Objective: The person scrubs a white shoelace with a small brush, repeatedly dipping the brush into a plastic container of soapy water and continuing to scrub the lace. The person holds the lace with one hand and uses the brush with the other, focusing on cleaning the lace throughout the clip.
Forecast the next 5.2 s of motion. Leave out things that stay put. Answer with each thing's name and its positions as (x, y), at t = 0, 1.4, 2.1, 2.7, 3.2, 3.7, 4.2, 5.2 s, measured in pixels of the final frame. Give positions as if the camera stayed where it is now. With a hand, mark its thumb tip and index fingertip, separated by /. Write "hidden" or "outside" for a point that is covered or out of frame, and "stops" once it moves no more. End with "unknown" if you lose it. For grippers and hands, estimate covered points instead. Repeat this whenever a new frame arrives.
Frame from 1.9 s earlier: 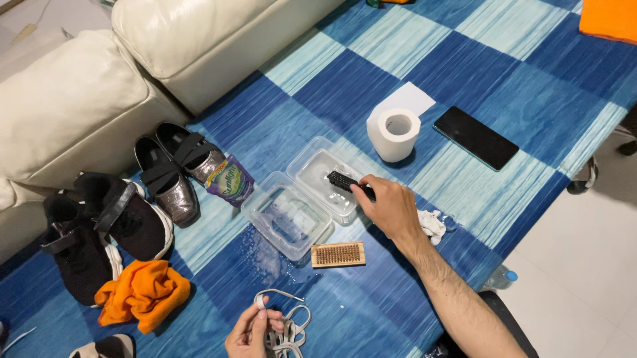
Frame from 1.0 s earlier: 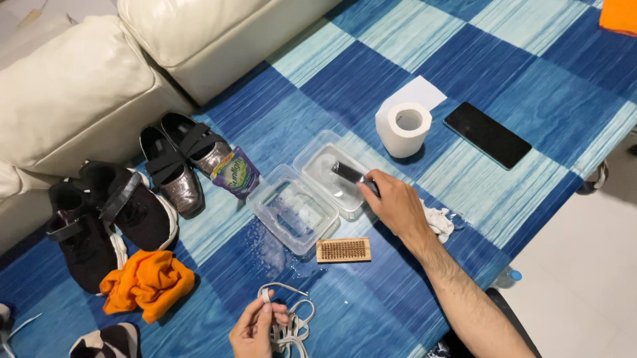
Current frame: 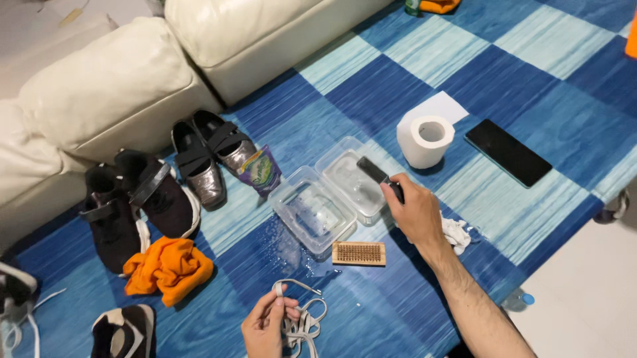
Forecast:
small black brush: (380, 176) (317, 267) (311, 273) (311, 270) (315, 277) (315, 279) (315, 280) (314, 273)
white shoelace: (302, 322) (295, 328) (292, 335) stops
right hand: (383, 188)/(391, 187) (331, 272)/(328, 266) (325, 278)/(326, 269) (324, 278)/(326, 268) (327, 283)/(328, 271) (328, 284)/(328, 273) (328, 285)/(328, 272) (326, 280)/(326, 269)

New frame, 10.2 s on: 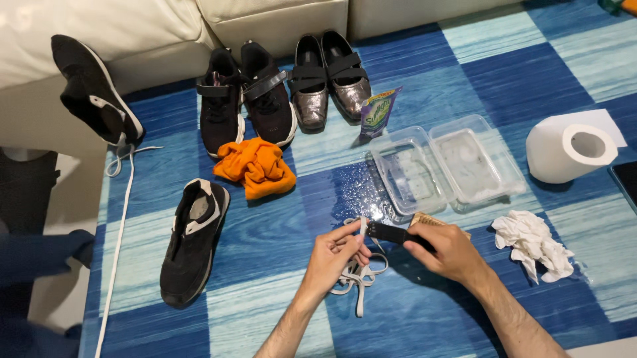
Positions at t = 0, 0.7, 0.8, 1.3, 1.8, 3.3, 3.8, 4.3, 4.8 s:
small black brush: (393, 234) (391, 222) (394, 229) (394, 230) (392, 233) (399, 216) (390, 219) (395, 215) (401, 220)
right hand: (406, 244)/(411, 240) (402, 234)/(407, 228) (406, 241)/(408, 232) (405, 241)/(407, 232) (404, 244)/(407, 234) (410, 229)/(413, 223) (398, 232)/(404, 226) (405, 228)/(410, 225) (412, 231)/(418, 229)

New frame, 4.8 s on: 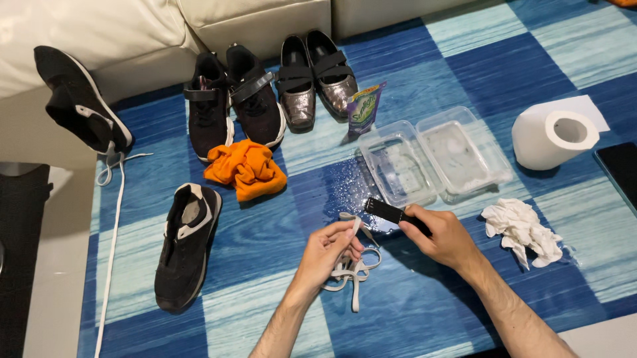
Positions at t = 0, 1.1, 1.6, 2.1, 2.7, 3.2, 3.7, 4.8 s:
small black brush: (391, 214) (381, 232) (383, 225) (384, 224) (382, 219) (390, 212) (388, 221) (381, 230)
right hand: (402, 225)/(408, 222) (393, 238)/(395, 234) (393, 236)/(396, 229) (394, 236)/(397, 227) (392, 231)/(397, 223) (399, 224)/(404, 219) (397, 230)/(402, 227) (392, 239)/(399, 234)

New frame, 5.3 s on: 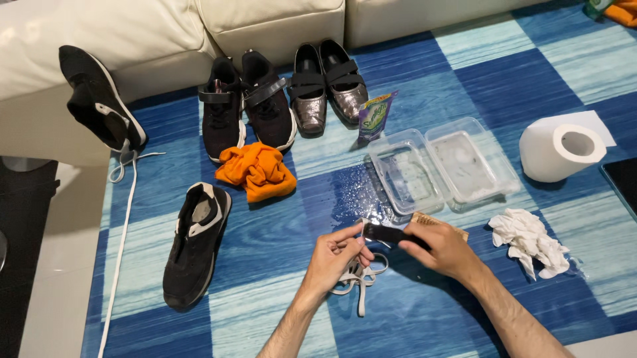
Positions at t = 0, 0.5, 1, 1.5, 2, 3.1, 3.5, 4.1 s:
small black brush: (390, 235) (390, 234) (393, 229) (389, 233) (394, 229) (394, 226) (390, 230) (411, 207)
right hand: (402, 245)/(407, 240) (401, 244)/(407, 239) (403, 241)/(406, 234) (400, 244)/(407, 239) (404, 240)/(411, 238) (405, 237)/(410, 231) (401, 240)/(409, 236) (421, 220)/(424, 222)

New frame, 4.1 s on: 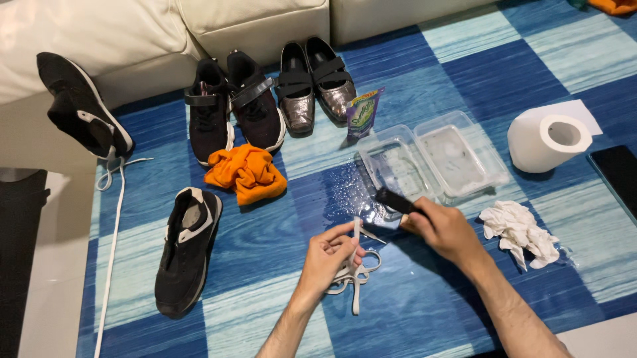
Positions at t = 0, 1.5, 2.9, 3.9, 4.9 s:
small black brush: (400, 204) (473, 170) (473, 172) (474, 169) (430, 186)
left hand: (358, 240)/(360, 222) (357, 237)/(362, 229) (355, 235)/(360, 230) (355, 234)/(360, 227) (346, 230)/(353, 223)
right hand: (411, 216)/(414, 218) (473, 173)/(481, 182) (472, 178)/(480, 183) (475, 183)/(489, 189) (432, 204)/(450, 209)

